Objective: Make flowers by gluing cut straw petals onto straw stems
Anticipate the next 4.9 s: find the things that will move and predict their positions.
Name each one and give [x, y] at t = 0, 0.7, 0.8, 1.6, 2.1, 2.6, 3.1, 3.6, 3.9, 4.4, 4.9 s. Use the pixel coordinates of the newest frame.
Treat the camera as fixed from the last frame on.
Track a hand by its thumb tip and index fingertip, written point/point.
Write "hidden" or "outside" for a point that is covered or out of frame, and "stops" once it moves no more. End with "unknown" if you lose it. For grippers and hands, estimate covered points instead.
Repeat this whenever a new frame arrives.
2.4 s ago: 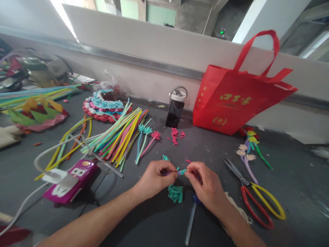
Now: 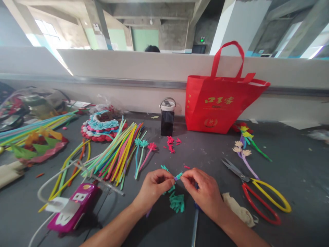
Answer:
purple straw stem with teal petals: [164, 190] [151, 187] [151, 184] [150, 190] [155, 186] [160, 187] [160, 188] [160, 188] [160, 187] [159, 187] [157, 187]
blue hot glue gun: [198, 206] [198, 206] [198, 206] [205, 199] [195, 182] [197, 187] [195, 188] [196, 188] [196, 187] [199, 191] [211, 188]
left hand: [177, 181]/[174, 183] [155, 162]/[159, 165] [155, 161]/[158, 165] [157, 165]/[160, 167] [162, 167]/[162, 173] [167, 169]/[167, 176] [168, 169]/[167, 176] [168, 170]/[168, 176] [168, 170]/[168, 177] [167, 169]/[168, 175] [164, 168]/[166, 173]
right hand: [185, 177]/[184, 182] [187, 175]/[185, 173] [186, 175]/[185, 172] [215, 208]/[209, 197] [189, 190]/[187, 188] [189, 196]/[191, 199] [187, 196]/[193, 202] [187, 196]/[197, 203] [188, 195]/[195, 201] [192, 201]/[190, 199] [197, 190]/[199, 186]

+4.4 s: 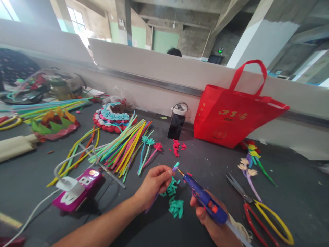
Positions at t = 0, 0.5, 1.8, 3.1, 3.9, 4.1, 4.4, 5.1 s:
purple straw stem with teal petals: [163, 187] [161, 186] [157, 185] [166, 187] stops
blue hot glue gun: [205, 200] [216, 199] hidden [194, 195] stops
left hand: [174, 171]/[173, 177] [171, 169]/[172, 175] [167, 165]/[168, 170] [178, 176]/[175, 182] [179, 177]/[176, 184] stops
right hand: [198, 208]/[192, 206] [201, 198]/[202, 194] [181, 184]/[177, 184] [186, 176]/[187, 177] stops

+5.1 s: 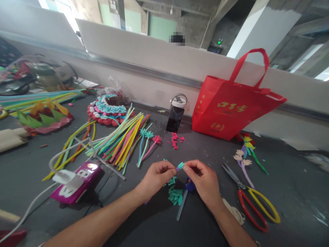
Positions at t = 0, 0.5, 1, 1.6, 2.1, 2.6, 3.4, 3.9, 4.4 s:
purple straw stem with teal petals: [166, 178] [166, 178] [166, 179] [162, 179] [161, 177] [167, 182] [164, 183] [165, 184] [158, 174]
left hand: [179, 169]/[175, 176] [178, 168]/[174, 175] [179, 170]/[175, 175] [172, 162]/[173, 169] [170, 158]/[172, 164] [177, 165]/[175, 172] [175, 163]/[177, 169] [175, 163]/[177, 170] [167, 156]/[168, 159]
right hand: [184, 166]/[184, 168] [190, 164]/[187, 166] [186, 166]/[186, 170] [193, 163]/[189, 166] [185, 166]/[182, 168] [179, 169]/[176, 165] [193, 165]/[190, 175] [186, 170]/[185, 176] [230, 165]/[220, 175]

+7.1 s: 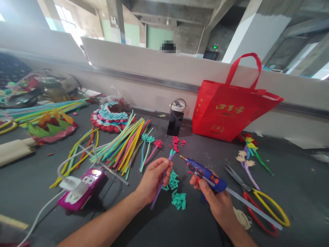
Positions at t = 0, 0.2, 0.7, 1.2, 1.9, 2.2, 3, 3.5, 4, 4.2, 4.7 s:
right hand: [201, 182]/[195, 182] [198, 186]/[194, 183] [197, 188]/[195, 185] [197, 189]/[195, 185] [198, 188]/[196, 186] [198, 187]/[196, 187] [197, 187]/[196, 185] [198, 188]/[196, 184] [198, 187]/[196, 188] [201, 188]/[197, 189] [196, 181]/[200, 173]

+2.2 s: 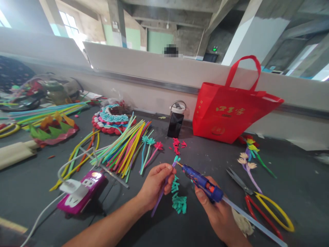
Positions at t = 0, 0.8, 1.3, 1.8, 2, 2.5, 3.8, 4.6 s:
blue hot glue gun: [203, 183] [203, 183] [203, 182] [202, 182] [206, 183] [205, 179] [204, 197] [204, 197]
right hand: [199, 190]/[197, 190] [198, 191]/[197, 188] [199, 191]/[197, 187] [199, 191]/[197, 191] [201, 192]/[198, 193] [197, 184]/[201, 176] [181, 185]/[179, 173] [182, 180]/[179, 181]

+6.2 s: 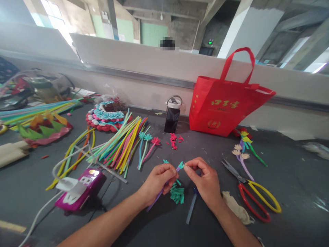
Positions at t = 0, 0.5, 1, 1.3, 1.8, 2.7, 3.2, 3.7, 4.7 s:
left hand: [178, 171]/[177, 178] [179, 172]/[178, 179] [177, 170]/[177, 177] [175, 167]/[177, 174] [176, 166]/[176, 175] [175, 167]/[172, 177] [177, 169]/[173, 179] [177, 169]/[173, 179] [173, 164]/[172, 174]
right hand: [186, 167]/[186, 169] [186, 167]/[186, 170] [187, 166]/[187, 164] [189, 164]/[189, 162] [187, 167]/[187, 163] [185, 170]/[184, 170] [185, 171]/[185, 175] [185, 172]/[185, 175] [195, 163]/[193, 156]

